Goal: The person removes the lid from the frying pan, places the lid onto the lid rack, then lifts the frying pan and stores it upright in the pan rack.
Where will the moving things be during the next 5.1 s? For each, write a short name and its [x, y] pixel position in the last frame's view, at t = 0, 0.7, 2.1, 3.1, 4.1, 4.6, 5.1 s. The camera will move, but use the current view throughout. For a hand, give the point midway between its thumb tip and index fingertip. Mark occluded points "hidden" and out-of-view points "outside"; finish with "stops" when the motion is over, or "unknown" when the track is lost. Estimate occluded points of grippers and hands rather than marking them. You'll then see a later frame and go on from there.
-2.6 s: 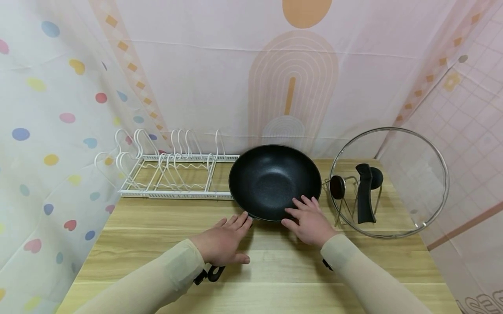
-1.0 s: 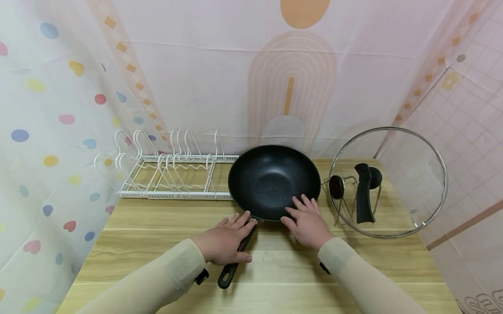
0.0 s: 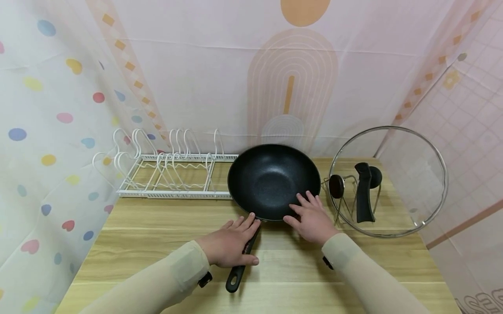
right hand: [276, 211] [263, 216] [263, 217] [269, 215] unknown

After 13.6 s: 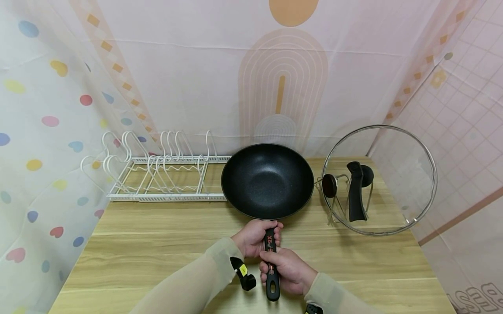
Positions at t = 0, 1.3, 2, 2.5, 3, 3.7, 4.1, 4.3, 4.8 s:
black frying pan: [267, 181] [268, 182] [268, 179] [268, 177] [266, 175] [266, 171] [264, 168] [263, 165] [259, 160]
left hand: [269, 223] [268, 224] [268, 222] [268, 221] [267, 220] [267, 217] [265, 214] [264, 212] [262, 207]

